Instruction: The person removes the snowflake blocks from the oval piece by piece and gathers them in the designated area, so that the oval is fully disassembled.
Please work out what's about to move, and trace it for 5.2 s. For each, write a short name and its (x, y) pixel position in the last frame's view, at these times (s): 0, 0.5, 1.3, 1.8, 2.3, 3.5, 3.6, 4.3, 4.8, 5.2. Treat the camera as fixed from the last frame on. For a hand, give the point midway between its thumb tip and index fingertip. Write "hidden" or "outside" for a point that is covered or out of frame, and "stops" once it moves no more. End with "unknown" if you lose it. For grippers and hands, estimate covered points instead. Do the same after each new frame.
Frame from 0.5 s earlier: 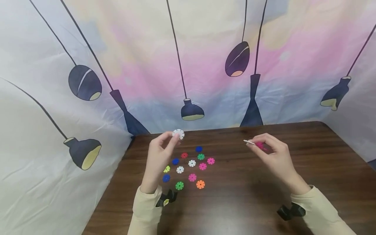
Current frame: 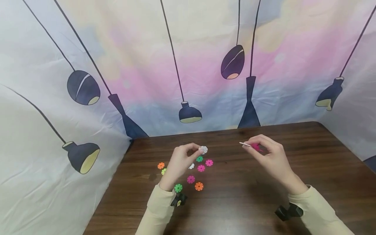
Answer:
white snowflake block: (203, 150) (212, 172) (210, 174) (210, 174) (209, 176) stops
white snowflake block: (245, 144) (243, 146) (240, 148) (239, 149) (239, 150) (235, 154) (235, 154) (227, 164) (227, 166) (221, 160)
pink snowflake block: (255, 147) (252, 149) (250, 150) (249, 151) (248, 152) (244, 154) (244, 155) (236, 164) (235, 165) (229, 162)
left hand: (199, 153) (207, 173) (205, 175) (205, 174) (205, 179) (207, 170) (208, 167) (216, 166) (219, 168) (214, 162)
right hand: (241, 149) (238, 151) (236, 153) (235, 154) (234, 155) (231, 158) (230, 159) (223, 168) (222, 169) (222, 165)

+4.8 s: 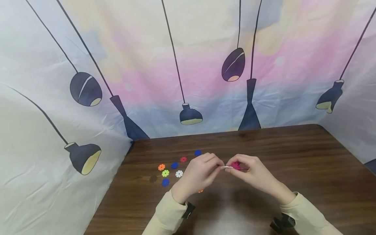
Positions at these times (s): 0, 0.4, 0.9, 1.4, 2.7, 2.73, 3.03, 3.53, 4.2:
white snowflake block: (227, 167) (222, 161) (222, 163) (222, 165) (209, 155) (208, 155) (159, 138) (200, 146) (218, 160)
pink snowflake block: (236, 166) (230, 163) (230, 165) (230, 167) (233, 166) (237, 163) (244, 152) (241, 151) (245, 147)
pink snowflake block: (241, 169) (238, 165) (238, 166) (238, 167) (241, 168) (244, 165) (253, 153) (250, 153) (254, 150)
right hand: (223, 171) (223, 167) (223, 167) (222, 169) (227, 165) (230, 164) (238, 156) (236, 153) (239, 149)

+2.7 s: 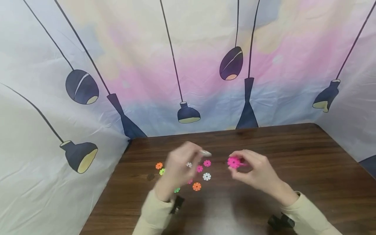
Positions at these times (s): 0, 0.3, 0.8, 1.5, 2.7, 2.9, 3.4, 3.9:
white snowflake block: (206, 153) (156, 137) (197, 145) (215, 159) stops
pink snowflake block: (234, 162) (241, 150) (238, 150) (242, 146) (236, 151) (234, 152) (231, 154) (226, 154)
pink snowflake block: (241, 164) (250, 152) (247, 152) (251, 149) (243, 153) (243, 154) (240, 156) (235, 156)
left hand: (188, 150) (151, 140) (192, 145) (211, 158) (213, 149) (216, 147) (222, 155) (217, 154)
right hand: (227, 162) (236, 154) (234, 152) (236, 148) (230, 153) (229, 153) (225, 156) (226, 157)

